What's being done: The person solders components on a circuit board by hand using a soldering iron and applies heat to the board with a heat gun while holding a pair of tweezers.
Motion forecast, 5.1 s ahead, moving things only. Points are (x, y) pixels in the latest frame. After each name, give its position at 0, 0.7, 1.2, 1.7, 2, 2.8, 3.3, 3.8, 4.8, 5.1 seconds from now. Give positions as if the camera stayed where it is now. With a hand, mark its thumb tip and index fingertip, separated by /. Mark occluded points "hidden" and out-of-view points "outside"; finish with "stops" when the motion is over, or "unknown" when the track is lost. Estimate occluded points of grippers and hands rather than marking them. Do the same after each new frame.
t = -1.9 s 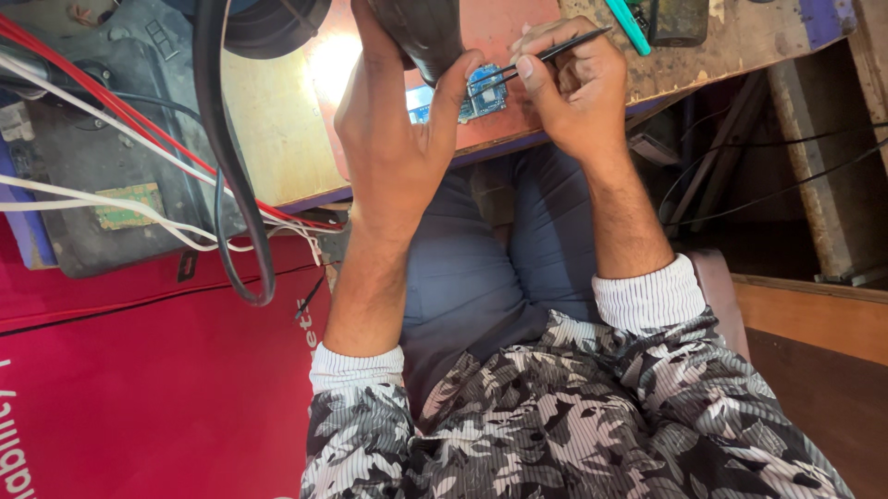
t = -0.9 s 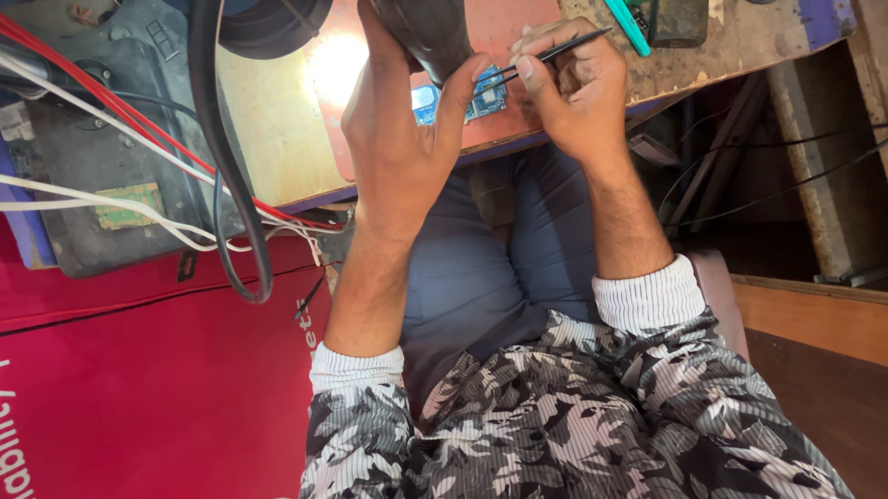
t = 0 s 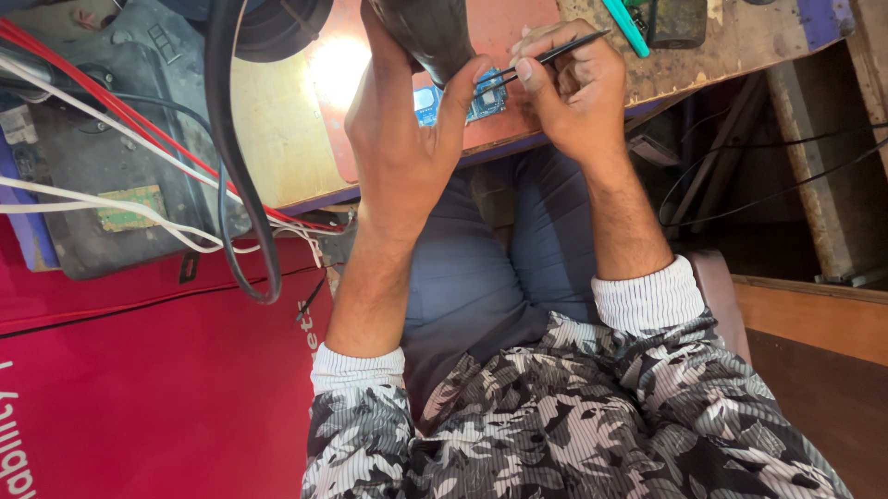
black hot air gun: (429, 26) (422, 26) (426, 28) (423, 27) (415, 29) (424, 32) (425, 34) (424, 36) (435, 46) (435, 47)
right hand: (523, 62)/(530, 51) (524, 62)/(531, 51) (524, 63)/(531, 52) (525, 63)/(532, 52) (524, 63)/(533, 52) (524, 62)/(531, 50) (528, 62)/(533, 48) (545, 44)/(550, 39) (531, 43)/(536, 38) (531, 45)/(536, 40)

